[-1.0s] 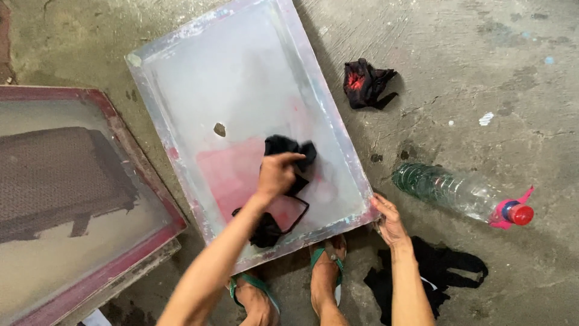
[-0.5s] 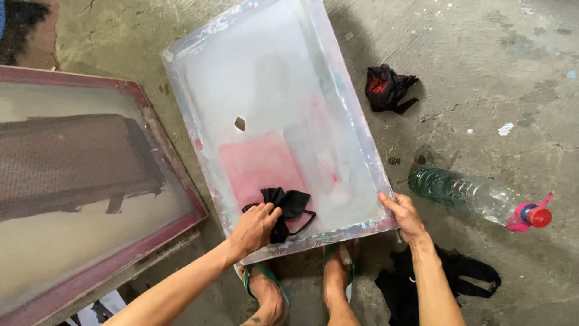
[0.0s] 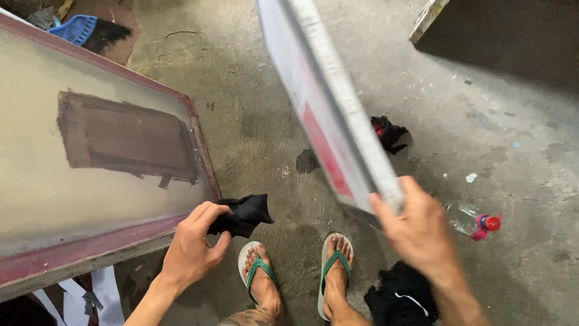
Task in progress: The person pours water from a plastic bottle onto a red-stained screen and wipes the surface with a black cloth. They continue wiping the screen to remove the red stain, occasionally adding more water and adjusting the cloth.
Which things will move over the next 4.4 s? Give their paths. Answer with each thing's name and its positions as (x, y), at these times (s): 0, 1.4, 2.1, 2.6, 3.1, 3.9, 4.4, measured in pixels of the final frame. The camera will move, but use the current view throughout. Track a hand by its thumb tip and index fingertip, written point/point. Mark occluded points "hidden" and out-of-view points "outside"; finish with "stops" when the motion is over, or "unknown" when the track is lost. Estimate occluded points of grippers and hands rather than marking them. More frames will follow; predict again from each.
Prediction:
red-stained printing screen with metal frame: (326, 104) (285, 146) (286, 142) (282, 144) (285, 142) (285, 141) (286, 151)
black wiping cloth: (241, 214) (259, 229) (301, 227) (269, 216) (273, 213) (273, 211) (250, 175)
left hand: (226, 233)/(231, 216) (245, 238)/(249, 226) (275, 223)/(272, 214) (251, 223)/(247, 212) (246, 223)/(243, 218) (243, 224)/(240, 217) (240, 225)/(238, 218)
right hand: (373, 199)/(391, 203) (257, 251)/(264, 247) (301, 228)/(308, 223) (286, 229)/(275, 208) (281, 221)/(271, 215) (281, 217)/(273, 211) (258, 176)/(249, 171)

